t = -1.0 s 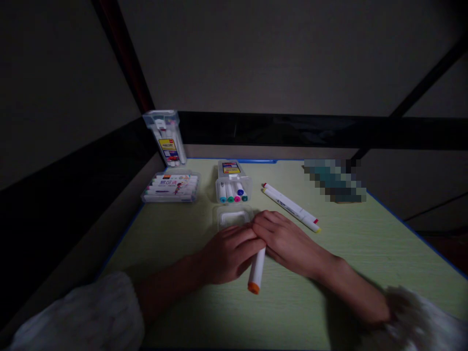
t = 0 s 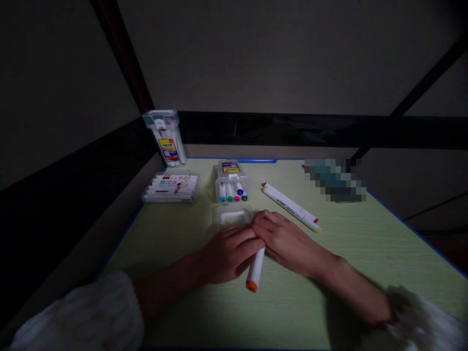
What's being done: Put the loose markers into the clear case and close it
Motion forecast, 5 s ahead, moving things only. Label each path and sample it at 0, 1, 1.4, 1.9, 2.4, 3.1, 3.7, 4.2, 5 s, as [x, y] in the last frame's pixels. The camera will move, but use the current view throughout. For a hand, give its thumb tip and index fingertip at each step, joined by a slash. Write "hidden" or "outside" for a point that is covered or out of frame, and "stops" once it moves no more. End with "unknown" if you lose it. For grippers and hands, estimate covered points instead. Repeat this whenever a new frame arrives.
white marker with orange ends: [258, 258] [257, 258] [256, 257] [252, 254] [251, 254] [252, 254] [253, 255] [253, 255] [247, 250]
left hand: [260, 253]/[266, 249] [259, 253]/[264, 251] [259, 256]/[264, 249] [255, 252]/[260, 243] [257, 252]/[260, 244] [254, 251]/[259, 245] [253, 251]/[258, 245] [253, 252]/[259, 246] [258, 252]/[255, 244]

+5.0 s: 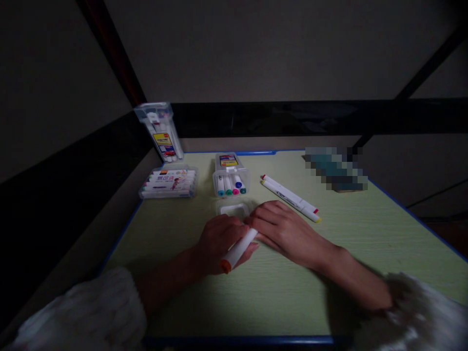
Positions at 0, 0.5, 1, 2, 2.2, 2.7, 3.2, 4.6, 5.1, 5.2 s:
white marker with orange ends: [244, 243] [244, 242] [246, 254] [251, 264] [253, 264] [252, 266] [251, 264] [249, 247] [252, 256] [252, 255]
left hand: [256, 245]/[253, 237] [255, 243]/[254, 233] [258, 259]/[263, 239] [268, 274]/[270, 248] [269, 276]/[270, 248] [268, 276]/[271, 249] [265, 265]/[268, 249] [252, 249]/[261, 240] [252, 260]/[259, 257] [250, 260]/[258, 260]
right hand: [249, 238]/[248, 231] [248, 234]/[250, 233] [251, 231]/[257, 235] [255, 232]/[265, 240] [258, 234]/[266, 241] [258, 235]/[265, 243] [255, 232]/[258, 240] [257, 225]/[246, 215] [253, 232]/[243, 225] [254, 233]/[243, 225]

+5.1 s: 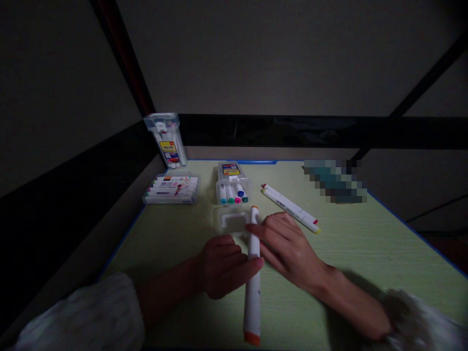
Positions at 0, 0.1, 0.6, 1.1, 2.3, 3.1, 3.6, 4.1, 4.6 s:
white marker with orange ends: [254, 265] [254, 265] [251, 249] [241, 228] [239, 208] [238, 202] [236, 197] stops
left hand: [254, 269]/[261, 267] [253, 270]/[260, 270] [250, 251]/[258, 250] [243, 235]/[248, 230] [240, 236]/[252, 228] [239, 230]/[249, 214] [238, 228]/[246, 206] [241, 231]/[244, 202] [242, 230]/[244, 200]
right hand: [256, 241]/[245, 234] [256, 242]/[245, 234] [252, 245]/[238, 223] [254, 255]/[243, 232] [252, 247]/[246, 243] [252, 237]/[243, 221] [251, 237]/[239, 213] [251, 236]/[242, 212] [249, 240]/[239, 209]

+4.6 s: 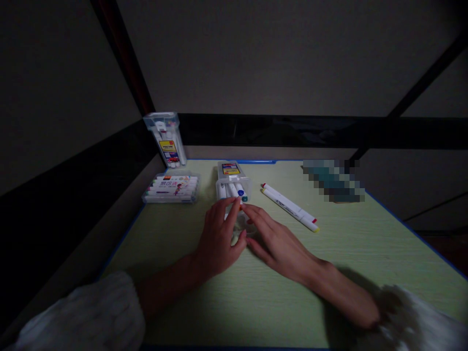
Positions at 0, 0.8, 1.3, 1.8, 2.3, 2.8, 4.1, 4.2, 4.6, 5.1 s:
left hand: [241, 229]/[243, 199] [239, 228]/[243, 201] [239, 229]/[240, 199] [238, 228]/[240, 199] [238, 228]/[240, 197] [238, 228]/[241, 199] [240, 227]/[244, 206] [240, 227]/[244, 209] [240, 229]/[246, 216] [241, 229]/[247, 219]
right hand: [248, 238]/[239, 208] [249, 239]/[236, 210] [249, 240]/[236, 214] [249, 241]/[235, 217] [249, 241]/[235, 219] [249, 242]/[234, 221] [266, 217]/[265, 216] [271, 214]/[270, 211] [286, 213]/[289, 205] [286, 212]/[288, 208]

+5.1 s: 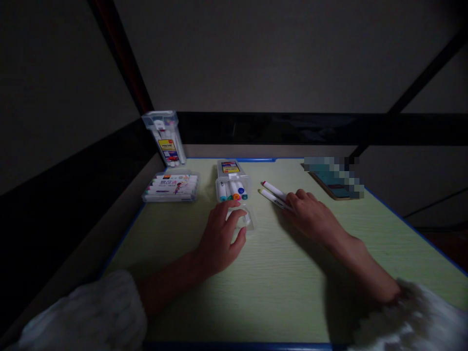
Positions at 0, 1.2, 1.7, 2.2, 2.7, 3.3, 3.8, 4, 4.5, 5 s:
white marker with yellow ends: [284, 206] [282, 200] [277, 191] [277, 204] [269, 226] [263, 232] stops
left hand: [241, 227]/[248, 217] [242, 228]/[250, 219] [242, 227]/[249, 216] [241, 227]/[242, 207] [248, 233]/[249, 213] [258, 243]/[259, 224] [258, 241]/[259, 227] stops
right hand: [286, 210]/[288, 205] [282, 206]/[285, 206] [279, 198]/[281, 198] [272, 209]/[280, 215] [269, 225]/[276, 228] [267, 229]/[271, 230] stops

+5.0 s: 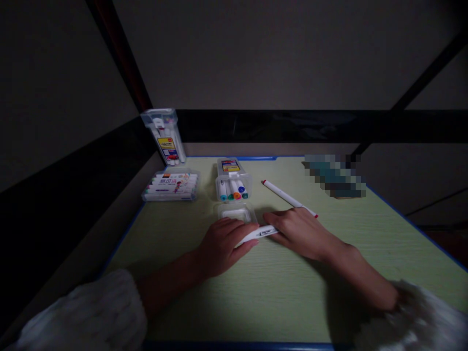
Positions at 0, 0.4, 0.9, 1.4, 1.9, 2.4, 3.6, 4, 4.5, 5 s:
white marker with yellow ends: [263, 231] [262, 231] [260, 226] [258, 223] [258, 219] [249, 216] [248, 214] [249, 214] [250, 218] [252, 219]
left hand: [257, 240]/[260, 228] [256, 239]/[258, 228] [253, 233]/[249, 227] [248, 234]/[246, 228] [241, 230]/[245, 222] [223, 211]/[226, 206] [225, 210]/[227, 211] [225, 211]/[228, 211] [231, 224]/[235, 221] [235, 229]/[243, 224]
right hand: [267, 228]/[271, 230] [267, 227]/[271, 229] [267, 224]/[275, 225] [272, 209]/[283, 213] [273, 211]/[280, 212] [267, 227]/[259, 222] [269, 223]/[263, 221] [268, 223]/[263, 218] [269, 220]/[262, 213] [268, 218]/[263, 212]

